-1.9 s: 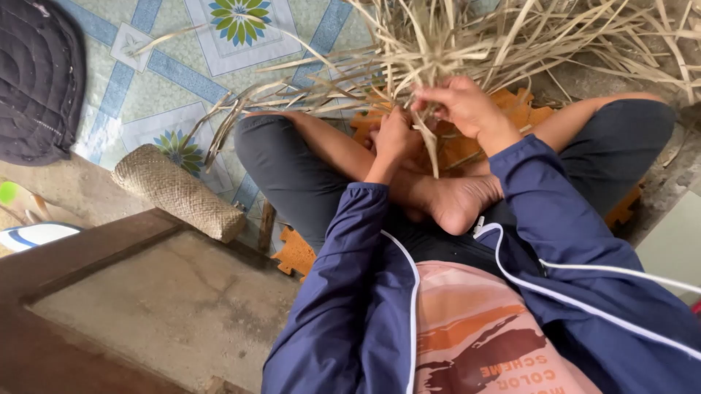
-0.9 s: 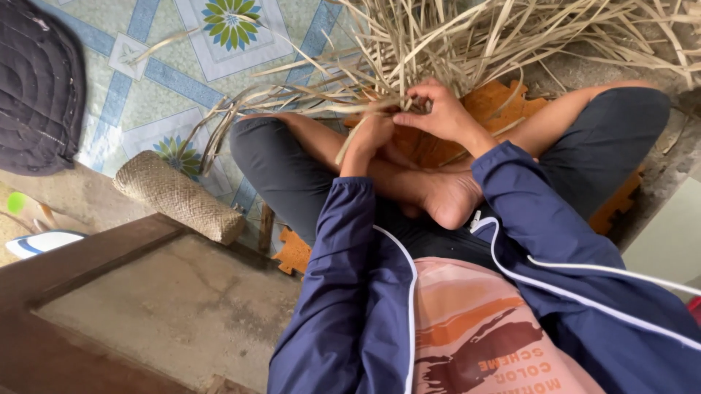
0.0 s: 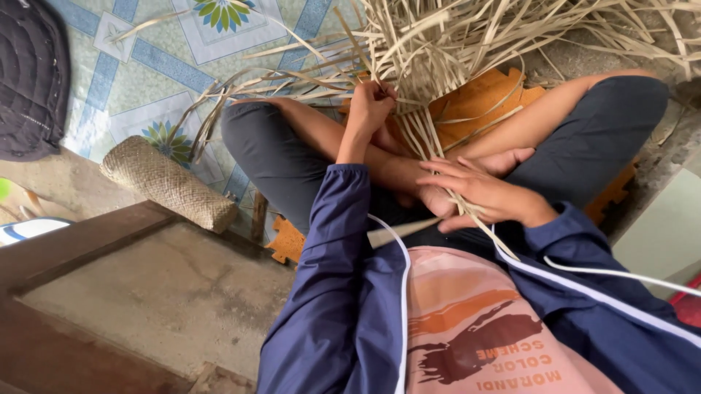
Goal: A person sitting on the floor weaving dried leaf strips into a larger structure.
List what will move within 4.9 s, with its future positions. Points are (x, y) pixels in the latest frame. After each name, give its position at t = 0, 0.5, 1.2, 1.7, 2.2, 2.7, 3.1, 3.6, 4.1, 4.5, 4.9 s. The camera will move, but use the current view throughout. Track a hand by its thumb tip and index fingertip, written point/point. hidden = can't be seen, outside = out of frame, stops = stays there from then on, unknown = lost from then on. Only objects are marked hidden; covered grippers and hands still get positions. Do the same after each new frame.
partly woven dried leaf strip basket: (414, 63) (413, 54) (415, 62) (411, 74) (409, 68) (422, 66) (419, 68) (413, 71) (406, 60) (404, 60) (400, 59)
left hand: (392, 100)/(396, 96) (400, 99)/(397, 92) (434, 104)/(413, 86) (420, 159)/(434, 160) (418, 113)/(427, 101) (421, 100)/(418, 89) (440, 113)/(429, 110) (400, 106)/(394, 103) (392, 106)/(390, 100) (388, 105)/(389, 96) (384, 105)/(383, 95)
right hand: (442, 230)/(420, 179) (426, 103)/(423, 90) (419, 100)/(423, 94) (426, 98)/(426, 96) (424, 107)/(434, 97) (430, 120)/(441, 111) (430, 113)/(429, 100) (424, 113)/(428, 101) (420, 92)/(427, 90) (425, 86)/(431, 91) (417, 94)/(417, 87)

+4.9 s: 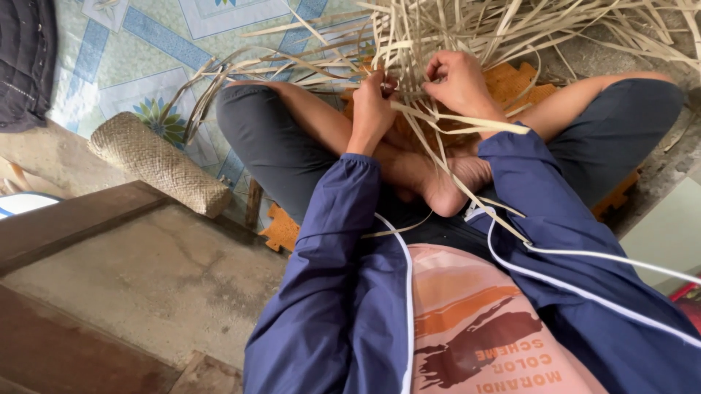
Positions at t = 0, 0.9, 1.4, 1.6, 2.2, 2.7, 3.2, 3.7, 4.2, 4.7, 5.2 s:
partly woven dried leaf strip basket: (412, 48) (412, 47) (416, 54) (419, 53) (423, 50) (417, 46) (416, 44) (415, 43) (416, 41) (417, 38) (419, 36)
right hand: (428, 87)/(427, 79) (406, 93)/(416, 78) (434, 118)/(442, 101) (428, 115)/(440, 97) (452, 81)/(476, 81) (459, 79)/(470, 49) (407, 93)/(406, 91) (412, 86)/(409, 82) (411, 86)/(408, 79) (428, 122)/(414, 102) (421, 85)/(417, 85)

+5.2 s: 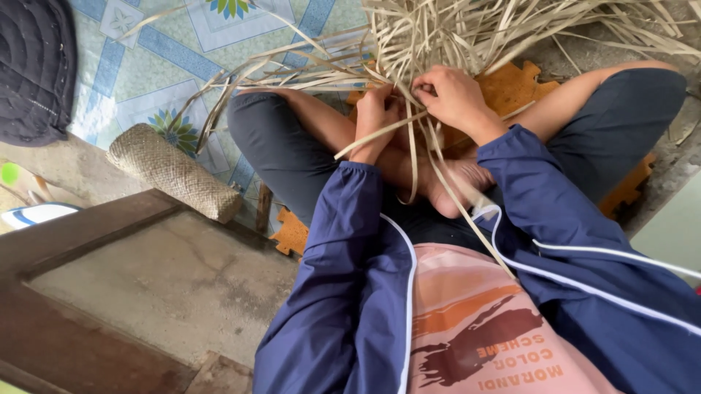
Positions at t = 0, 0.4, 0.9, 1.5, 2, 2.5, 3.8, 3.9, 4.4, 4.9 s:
left hand: (394, 107)/(399, 93) (396, 101)/(396, 95) (406, 103)/(405, 100) (403, 101)/(404, 103) (401, 100)/(400, 97) (402, 104)/(402, 102) (403, 106)/(403, 104) (404, 108)/(404, 104) (420, 102)/(404, 105) (410, 103)/(405, 101)
right hand: (422, 92)/(417, 91) (413, 92)/(412, 88) (417, 116)/(414, 115) (414, 101)/(406, 98) (421, 103)/(413, 92) (407, 67)/(419, 74) (423, 104)/(417, 101) (424, 103)/(417, 98) (413, 85)/(416, 82) (423, 93)/(422, 92)

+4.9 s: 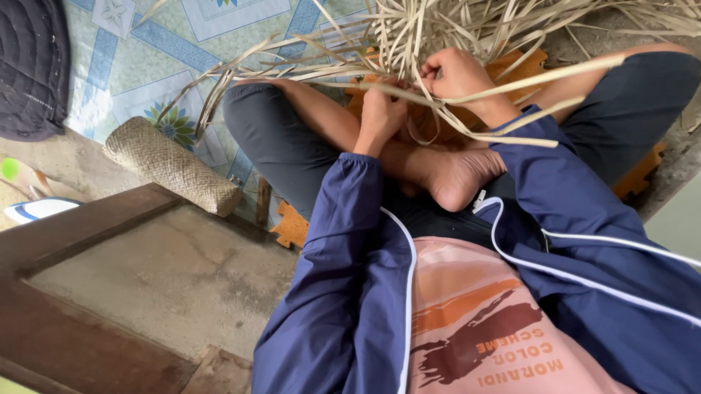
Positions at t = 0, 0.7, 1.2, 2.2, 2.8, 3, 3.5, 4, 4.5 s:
partly woven dried leaf strip basket: (421, 39) (425, 41) (425, 42) (424, 46) (423, 48) (422, 46) (421, 48) (428, 54) (428, 48)
left hand: (412, 92)/(406, 90) (417, 96)/(409, 96) (408, 93)/(409, 94) (404, 100)/(404, 91) (415, 103)/(415, 93) (407, 102)/(405, 97) stops
right hand: (425, 81)/(425, 80) (432, 86)/(433, 79) (427, 105)/(418, 101) (432, 104)/(425, 97) (430, 91)/(423, 84) (439, 82)/(426, 71) (434, 73)/(433, 65) (433, 115)/(432, 115) (436, 108)/(421, 87)

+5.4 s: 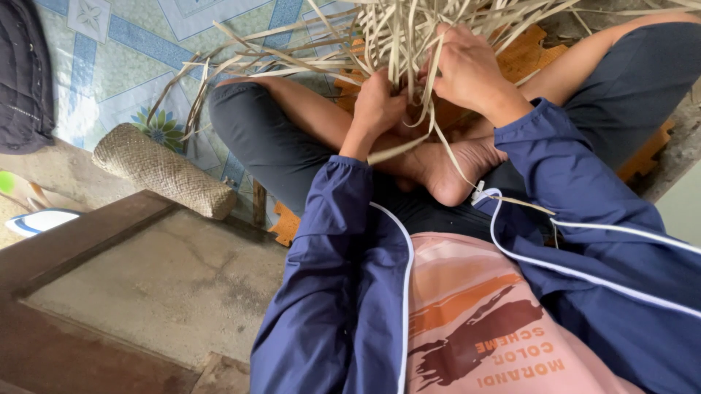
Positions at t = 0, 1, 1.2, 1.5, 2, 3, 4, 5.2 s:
left hand: (408, 93)/(403, 79) (411, 89)/(412, 85) (404, 93)/(408, 89) (418, 93)/(410, 110) (399, 103)/(404, 94) (415, 85)/(412, 83) stops
right hand: (432, 79)/(435, 70) (420, 68)/(420, 60) (427, 95)/(434, 98) (422, 102)/(427, 112) (428, 87)/(427, 86) (429, 64)/(426, 53) (427, 90)/(414, 84) (425, 76)/(420, 65)

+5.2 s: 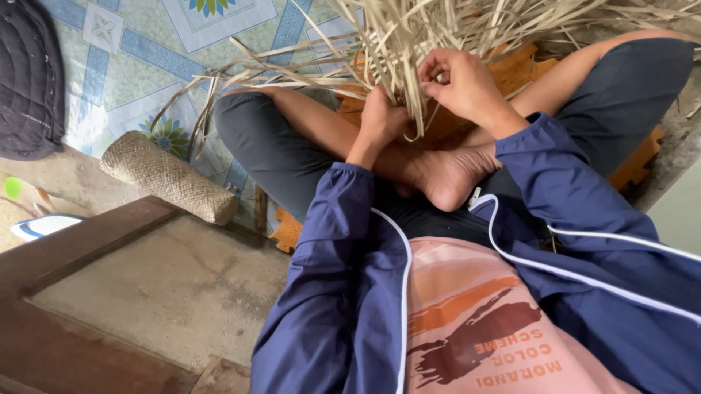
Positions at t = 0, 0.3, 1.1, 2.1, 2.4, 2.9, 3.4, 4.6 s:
partly woven dried leaf strip basket: (410, 53) (406, 56) (404, 59) (404, 58) (399, 59) (390, 65) (379, 67) (410, 55)
left hand: (413, 107)/(412, 96) (419, 99)/(411, 90) (420, 98)/(409, 82) (424, 107)/(399, 105) (422, 105)/(403, 99) (422, 113)/(406, 106) (366, 124)/(357, 105) (390, 114)/(382, 108)
right hand: (426, 89)/(422, 78) (429, 89)/(426, 80) (384, 147)/(393, 109) (434, 97)/(447, 96) (434, 95)/(436, 94) (381, 94)/(376, 92) (363, 103)/(357, 101) (468, 59)/(467, 48)

